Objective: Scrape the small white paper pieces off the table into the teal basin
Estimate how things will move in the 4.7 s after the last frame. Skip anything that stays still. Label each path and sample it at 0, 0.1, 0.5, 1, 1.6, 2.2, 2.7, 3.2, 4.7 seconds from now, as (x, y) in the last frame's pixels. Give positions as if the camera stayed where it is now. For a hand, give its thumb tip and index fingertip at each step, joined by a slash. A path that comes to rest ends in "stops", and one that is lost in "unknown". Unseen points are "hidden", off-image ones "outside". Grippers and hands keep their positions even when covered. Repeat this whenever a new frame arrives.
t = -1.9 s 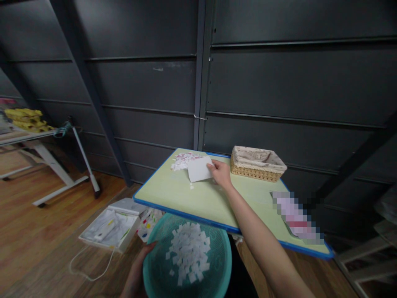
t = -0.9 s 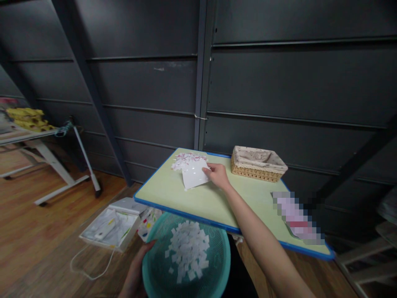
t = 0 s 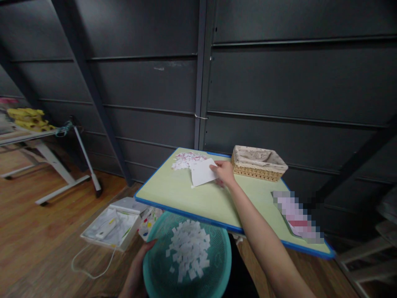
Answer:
white plastic scraper card: (203, 172) (204, 172) (206, 166) (202, 173) (201, 175) (201, 181) (196, 191) (197, 192) (204, 166)
small white paper scrap: (193, 187) (193, 187) (193, 187) (192, 190) (192, 193) (194, 204) (191, 215) (191, 217) hidden
right hand: (212, 166)/(210, 166) (212, 167)/(210, 167) (214, 162)/(212, 161) (210, 167)/(207, 166) (208, 169)/(206, 170) (207, 173)/(206, 174) (202, 182)/(201, 181) (203, 182)/(202, 181) (212, 163)/(211, 160)

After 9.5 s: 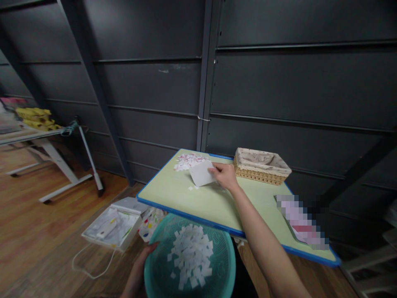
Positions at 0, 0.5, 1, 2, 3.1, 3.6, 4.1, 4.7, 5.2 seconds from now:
white plastic scraper card: (203, 173) (205, 172) (201, 174) (197, 176) (198, 180) (211, 168) stops
right hand: (210, 169)/(207, 168) (213, 167)/(210, 166) (209, 169)/(207, 167) (205, 171)/(206, 175) (205, 176)/(203, 175) (218, 164)/(216, 161) (217, 164)/(215, 161) (219, 163)/(217, 160) (220, 164)/(220, 162)

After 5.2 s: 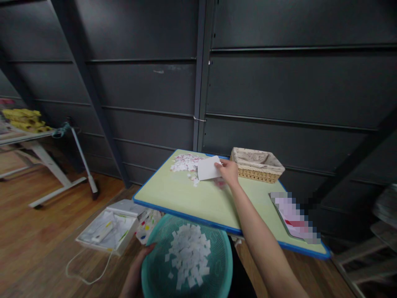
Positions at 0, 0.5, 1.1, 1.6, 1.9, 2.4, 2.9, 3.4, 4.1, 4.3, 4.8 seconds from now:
white plastic scraper card: (209, 168) (208, 169) (204, 171) (206, 170) (206, 169) (206, 170) (204, 172) (202, 175) (202, 178) (200, 179) (196, 182)
right hand: (217, 164)/(216, 162) (215, 164)/(214, 161) (213, 165)/(212, 162) (214, 165)/(213, 161) (214, 164)/(212, 161) (214, 165)/(213, 162) (212, 166)/(210, 164) (210, 168)/(209, 166) (208, 172)/(206, 172) (207, 172)/(206, 172) (203, 175)/(203, 177)

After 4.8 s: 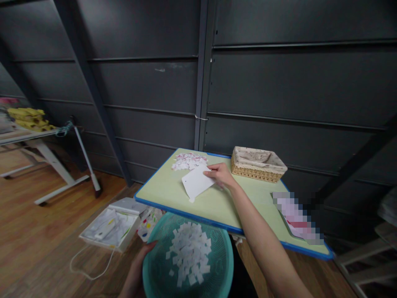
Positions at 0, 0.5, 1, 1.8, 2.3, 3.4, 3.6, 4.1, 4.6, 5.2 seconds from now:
white plastic scraper card: (197, 181) (192, 182) (202, 172) (205, 166) (206, 170) (205, 170) (206, 171) (205, 171) (207, 167) (208, 166)
right hand: (204, 174)/(204, 176) (201, 174)/(200, 174) (209, 167)/(207, 165) (213, 163)/(211, 161) (214, 164)/(212, 163) (214, 165)/(211, 163) (214, 165)/(211, 163) (213, 165)/(210, 163) (215, 162)/(213, 159) (216, 162)/(214, 160)

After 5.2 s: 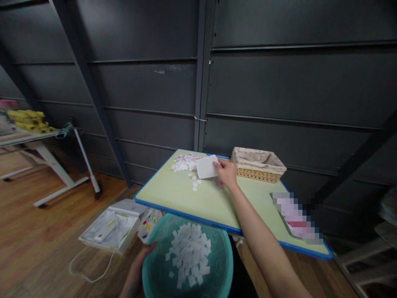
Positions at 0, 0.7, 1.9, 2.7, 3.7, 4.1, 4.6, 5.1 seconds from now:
white plastic scraper card: (208, 167) (207, 168) (205, 170) (202, 172) (200, 175) (195, 180) (193, 186) (193, 189)
right hand: (215, 163)/(213, 160) (214, 164)/(212, 161) (213, 164)/(211, 163) (211, 165)/(208, 163) (208, 168)/(206, 169) (203, 171)/(203, 174) (200, 176)/(204, 181) (198, 179)/(201, 182)

